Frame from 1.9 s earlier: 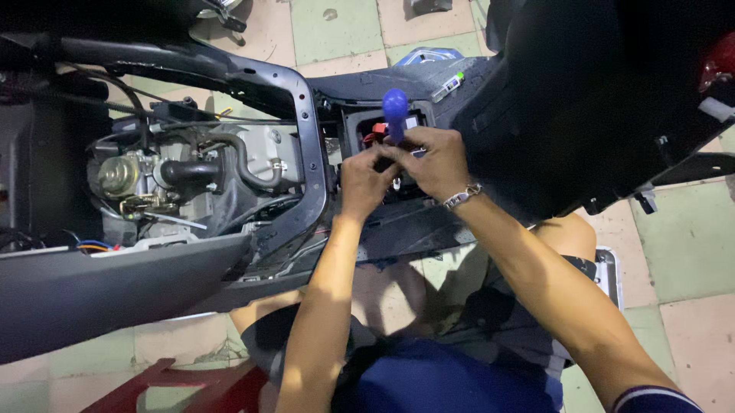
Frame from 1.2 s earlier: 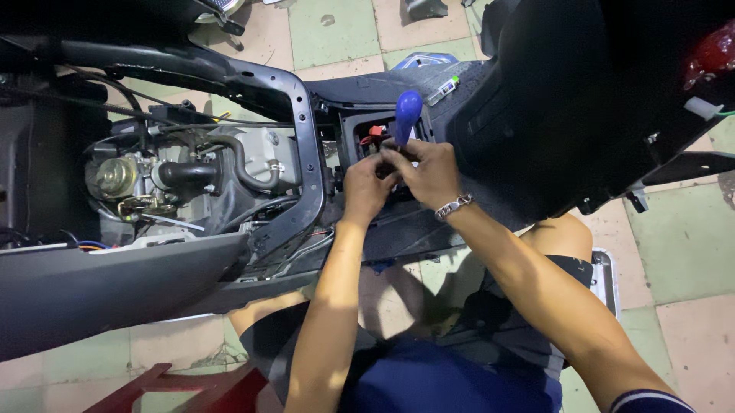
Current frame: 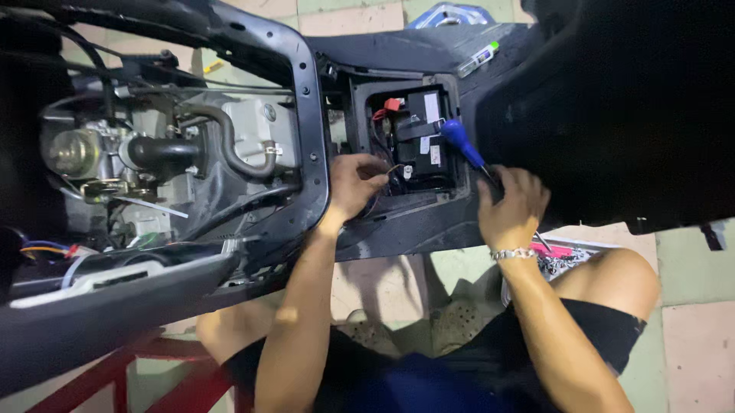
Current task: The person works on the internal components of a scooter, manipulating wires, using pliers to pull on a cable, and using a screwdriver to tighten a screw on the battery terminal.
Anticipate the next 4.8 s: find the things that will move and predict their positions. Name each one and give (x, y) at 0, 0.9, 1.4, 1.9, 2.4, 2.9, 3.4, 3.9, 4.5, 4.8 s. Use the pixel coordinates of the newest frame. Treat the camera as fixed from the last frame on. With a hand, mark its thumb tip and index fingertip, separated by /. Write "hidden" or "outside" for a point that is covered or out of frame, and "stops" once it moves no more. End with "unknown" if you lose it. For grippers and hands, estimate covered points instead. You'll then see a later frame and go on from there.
thin red wire: (393, 169) (372, 178) (358, 163) (351, 164) (348, 174) (361, 145) (369, 153) hidden hidden hidden
left hand: (386, 180)/(387, 170) (357, 178)/(351, 174) (356, 167)/(354, 169) (346, 167)/(344, 167) (347, 160)/(345, 159) (352, 163)/(350, 159) (359, 161)/(359, 158) (350, 171)/(349, 169) (347, 183)/(349, 182) (348, 194)/(351, 194)
right hand: (475, 183)/(487, 170) (390, 168)/(396, 169) (367, 158)/(372, 161) (366, 157)/(373, 164) (364, 179)/(364, 179) (384, 135)/(384, 136) (381, 146)/(381, 148) (382, 157)/(385, 162) (402, 147)/(403, 154) (404, 174)/(405, 179)

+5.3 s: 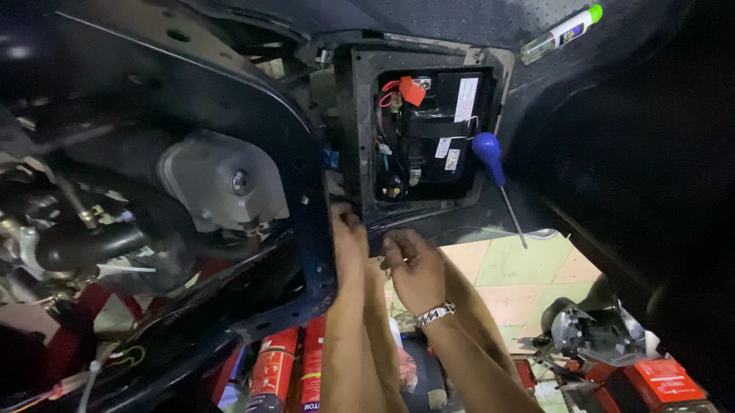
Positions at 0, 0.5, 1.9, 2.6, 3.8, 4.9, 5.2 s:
left hand: (348, 216)/(347, 209) (358, 217)/(351, 207) (360, 237)/(353, 221) (352, 222)/(353, 214) (355, 212)/(344, 212) (357, 226)/(337, 216) (405, 388)/(397, 363)
right hand: (387, 243)/(385, 242) (405, 237)/(391, 191) (402, 262)/(395, 246) (399, 228)/(394, 208) (380, 209)/(386, 217) (413, 230)/(411, 204) (419, 326)/(418, 299)

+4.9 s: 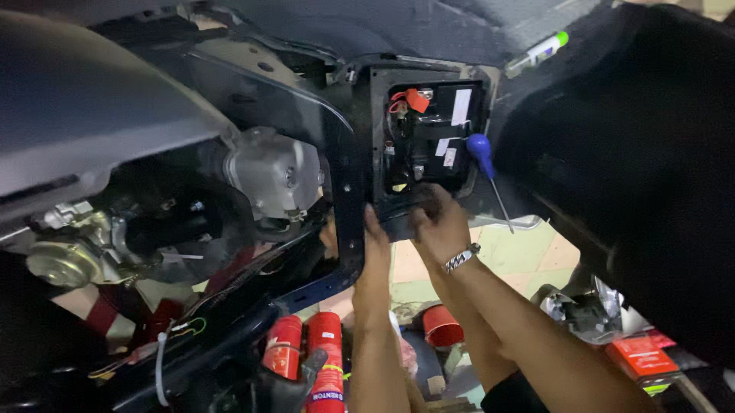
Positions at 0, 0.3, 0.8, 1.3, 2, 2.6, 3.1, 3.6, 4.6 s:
left hand: (370, 210)/(353, 202) (421, 336)/(414, 316) outside outside unknown
right hand: (418, 212)/(415, 191) (428, 292)/(425, 270) outside outside unknown

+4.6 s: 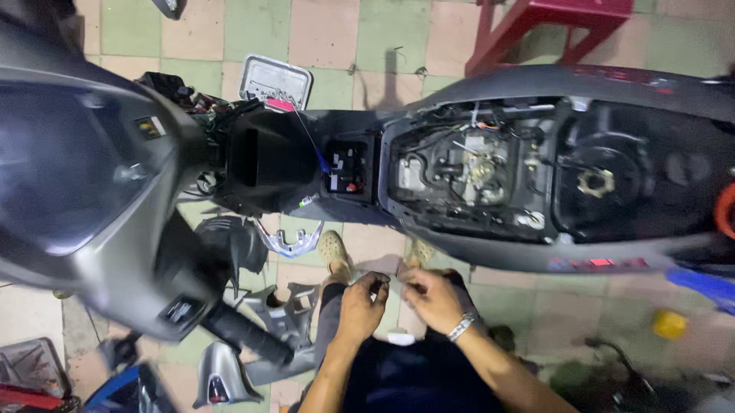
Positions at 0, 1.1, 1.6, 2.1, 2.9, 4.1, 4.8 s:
thin red wire: hidden (382, 133) (404, 132) (378, 146) (372, 145) (383, 148) (400, 136)
left hand: (386, 286)/(385, 280) (346, 162)/(343, 156) (347, 157)/(346, 153) (368, 145)/(367, 136) (361, 149)/(359, 151) (369, 143)/(370, 144) (358, 156)/(361, 151)
right hand: (405, 289)/(400, 280) (378, 139)/(385, 134) (395, 136)/(397, 134) (387, 149)/(391, 146) (379, 144)/(381, 142) (375, 145)/(379, 142) (393, 139)/(393, 140)

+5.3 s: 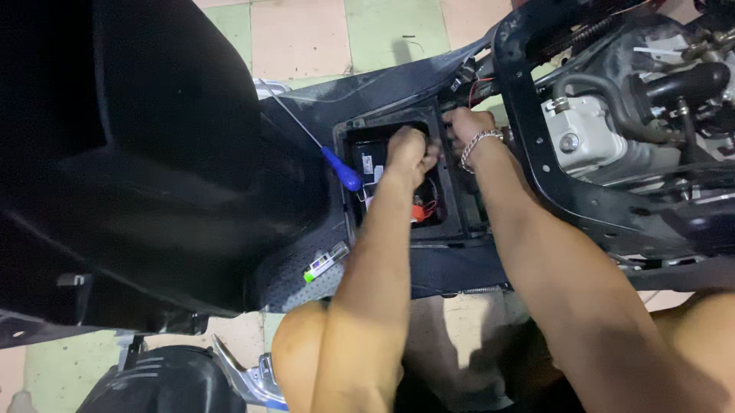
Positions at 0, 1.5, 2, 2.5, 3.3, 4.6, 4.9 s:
thin red wire: (470, 98) (469, 98) (467, 102) (468, 100) (466, 101) (412, 146) (408, 148)
left hand: (422, 133)/(429, 126) (415, 154)/(420, 149) (412, 146)/(400, 131) (415, 137)/(406, 134) (410, 131)/(399, 131) (404, 144)/(373, 126) (398, 144)/(377, 130)
right hand: (448, 115)/(446, 120) (446, 118)/(446, 116) (446, 126)/(443, 122) (445, 128)/(444, 120) (428, 126)/(423, 111) (421, 151)/(415, 142) (424, 150)/(416, 143)

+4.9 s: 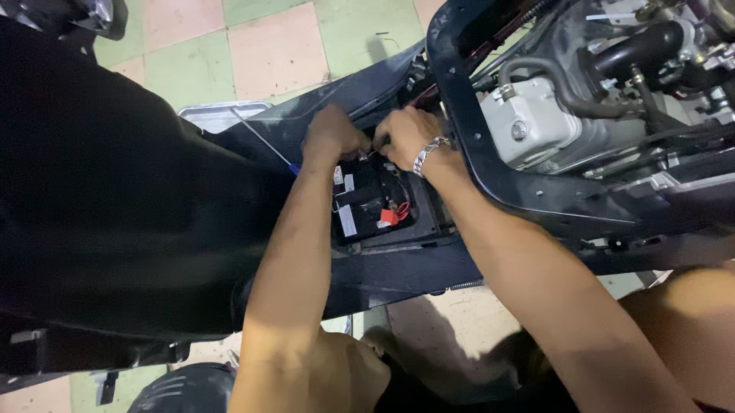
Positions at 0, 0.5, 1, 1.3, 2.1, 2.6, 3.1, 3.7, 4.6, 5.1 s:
blue-handled screwdriver: (292, 168) (292, 168) (292, 168) (292, 168) (252, 37) (281, 65) (297, 62) (335, 63) (304, 55) hidden
left hand: (365, 149)/(343, 138) (363, 145)/(348, 143) (361, 146)/(349, 145) (360, 151)/(345, 149) (282, 55)/(259, 27) (263, 26)/outside (303, 24)/outside (364, 52)/(294, 2) (349, 35)/(337, 66) (376, 81)/(365, 64)
right hand: (388, 152)/(379, 146) (380, 150)/(381, 139) (378, 151)/(370, 131) (379, 154)/(372, 139) (375, 152)/(366, 133) (373, 151)/(366, 135) (374, 151)/(365, 135) (370, 150)/(362, 132) (376, 89)/(383, 34) (304, 21)/(340, 11)

